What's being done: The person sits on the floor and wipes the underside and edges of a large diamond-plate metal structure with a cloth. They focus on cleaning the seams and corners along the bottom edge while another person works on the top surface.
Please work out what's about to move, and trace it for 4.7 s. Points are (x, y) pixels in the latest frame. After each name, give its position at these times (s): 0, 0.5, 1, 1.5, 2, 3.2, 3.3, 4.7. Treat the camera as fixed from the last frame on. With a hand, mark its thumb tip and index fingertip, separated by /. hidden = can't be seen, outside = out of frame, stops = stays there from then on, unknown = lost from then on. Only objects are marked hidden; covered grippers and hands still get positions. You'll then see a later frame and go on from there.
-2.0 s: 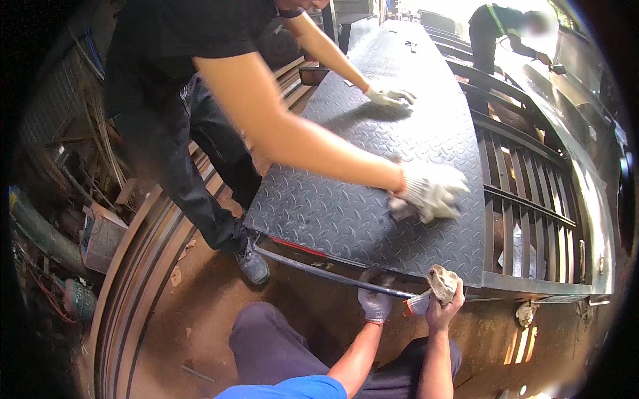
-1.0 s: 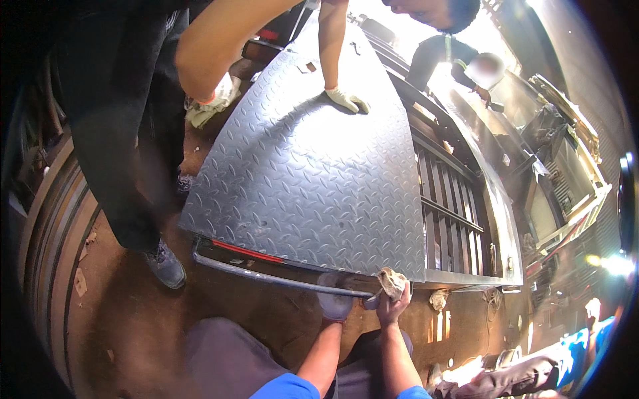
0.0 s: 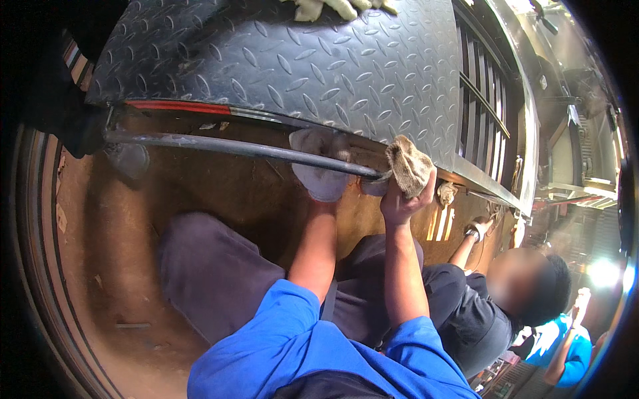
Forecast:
dirty knit glove used as a rag: (407, 167) (407, 165) (396, 157) (390, 157) (383, 152) (359, 151) (358, 148) (327, 199)
left hand: (341, 138)/(331, 144) (344, 144)/(328, 145) (325, 128)/(317, 130) (302, 134)/(300, 138) (305, 191)/(302, 179) (312, 238)/(314, 234) (328, 240)/(328, 231) (313, 206)/(305, 200)
right hand: (394, 171)/(412, 154) (396, 169)/(413, 152) (387, 159)/(404, 148) (381, 162)/(401, 147) (375, 160)/(397, 150) (354, 176)/(377, 160) (357, 176)/(378, 157) (327, 212)/(332, 208)

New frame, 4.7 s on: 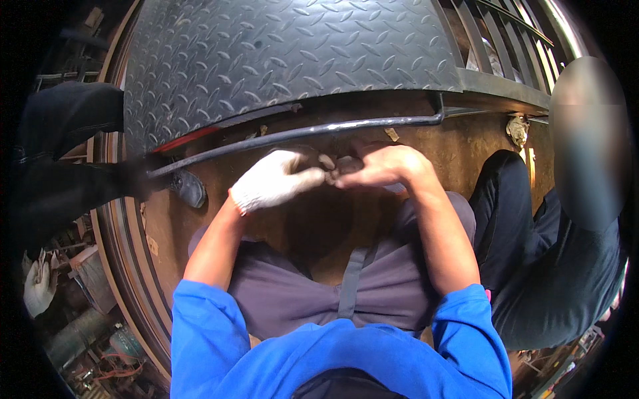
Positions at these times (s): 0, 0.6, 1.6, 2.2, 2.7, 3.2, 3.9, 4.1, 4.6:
dirty knit glove used as a rag: (347, 167) hidden (300, 161) (277, 158) (284, 162) (278, 161) (274, 167) (272, 168) (287, 165)
left hand: (320, 177)/(320, 174) (201, 120)/(201, 103) (216, 124)/(209, 111) (213, 116)/(210, 103) (205, 120)/(204, 105) (209, 120)/(207, 106) (220, 117)/(214, 106) stops
right hand: (345, 179)/(362, 175) (298, 180)/(293, 168) (295, 105)/(278, 110) (289, 109)/(281, 119) (297, 121)/(283, 118) (291, 110)/(276, 109) (293, 118)/(289, 117) (291, 123)/(286, 119) (310, 110)/(291, 116)

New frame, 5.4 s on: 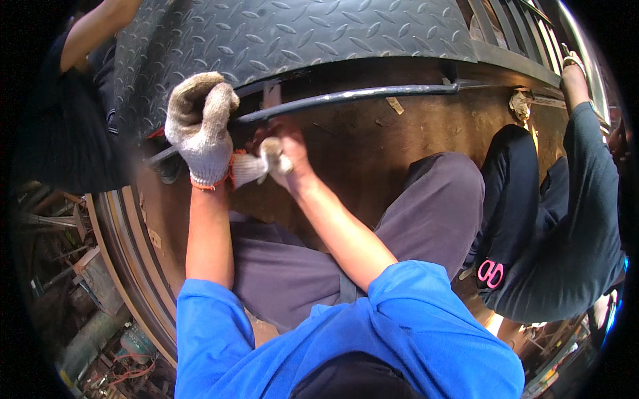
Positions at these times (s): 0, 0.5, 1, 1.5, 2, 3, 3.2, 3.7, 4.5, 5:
dirty knit glove used as a rag: (260, 163) (286, 164) (311, 153) hidden hidden (369, 162) (356, 150) (343, 150) (331, 151) (331, 148)
white scrap of tape backing: (272, 98) (275, 140) (295, 128) hidden hidden (346, 177) stops
left hand: (223, 90)/(213, 79) (216, 93)/(209, 81) (220, 94)/(213, 82) (251, 244)/(245, 218) outside/(313, 351) (308, 162)/(313, 169) (286, 117)/(289, 114) (274, 88)/(259, 92) (293, 120)/(295, 106) (279, 102)/(272, 96)
right hand: (272, 127)/(265, 131) (285, 146)/(292, 140) (307, 129)/(309, 127) (317, 140)/(323, 133) (322, 156)/(326, 149) (339, 106)/(338, 136) (341, 76)/(335, 124) (330, 84)/(328, 116) (321, 90)/(317, 120) (324, 85)/(317, 111)

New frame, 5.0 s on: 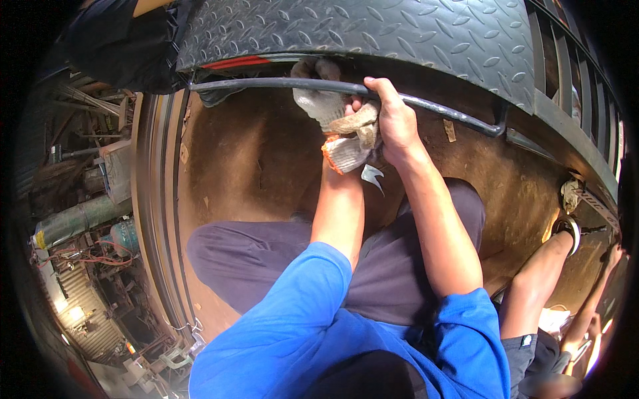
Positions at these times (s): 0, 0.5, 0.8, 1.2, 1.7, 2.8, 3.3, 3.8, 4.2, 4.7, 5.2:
left hand: (328, 78)/(325, 71) (341, 103)/(351, 92) (314, 73)/(308, 67) (336, 95)/(343, 84) (323, 77)/(318, 73) (324, 63)/(313, 60) (315, 66)/(300, 64) (328, 61)/(315, 60) (314, 63)/(310, 60) (305, 80)/(291, 72) (327, 62)/(317, 60)
right hand: (368, 77)/(352, 98) (369, 78)/(353, 88) (367, 79)/(354, 86) (368, 75)/(350, 95) (366, 77)/(350, 99) (361, 77)/(348, 99) (358, 79)/(347, 98) (363, 78)/(350, 93) (365, 77)/(353, 91) (371, 75)/(355, 82) (371, 75)/(360, 87)

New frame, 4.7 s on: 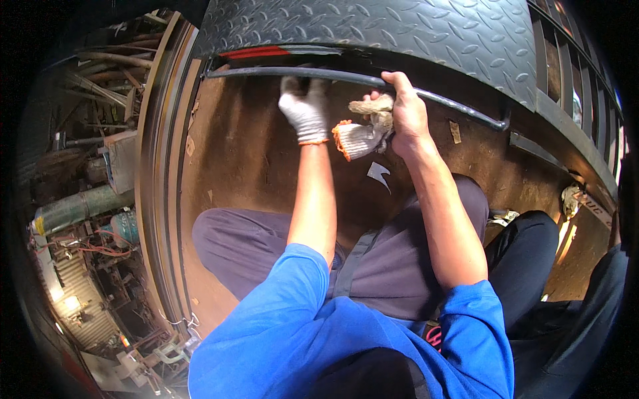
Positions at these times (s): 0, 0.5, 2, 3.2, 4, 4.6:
dirty knit glove used as a rag: (365, 128) (363, 128) (388, 130) (396, 145) (418, 119) (295, 75)
left hand: (318, 75)/(305, 67) (340, 58)/(330, 57) (314, 75)/(310, 72) (303, 57)/(291, 53) (298, 47)/(297, 49) (298, 95)/(308, 62)
right hand: (383, 72)/(367, 79) (383, 72)/(372, 82) (408, 73)/(396, 88) (398, 126)/(397, 112) (426, 100)/(430, 88) (295, 66)/(300, 54)

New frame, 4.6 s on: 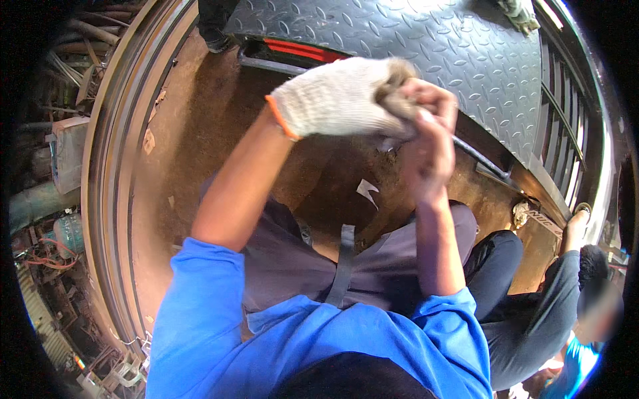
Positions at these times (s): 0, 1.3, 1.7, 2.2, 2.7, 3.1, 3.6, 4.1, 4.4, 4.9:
dirty knit glove used as a rag: (399, 110) (379, 182) (360, 179) (351, 173) (344, 174) (345, 173) (398, 160) (400, 180) (411, 191) (420, 197)
left hand: (394, 129)/(400, 96) (385, 172)/(391, 165) (372, 180)/(371, 174) (363, 171)/(369, 163) (354, 173)/(356, 164) (357, 173)/(358, 164) (389, 173)/(415, 162) (354, 74)/(367, 78) (356, 72)/(364, 78) (359, 81)/(361, 85)
right hand: (427, 112)/(415, 94) (369, 85)/(370, 69) (372, 97)/(370, 74) (372, 101)/(368, 67) (373, 102)/(366, 68) (373, 97)/(373, 83) (392, 176)/(408, 133) (426, 199)/(428, 170) (436, 211)/(435, 182) (443, 220)/(442, 188)

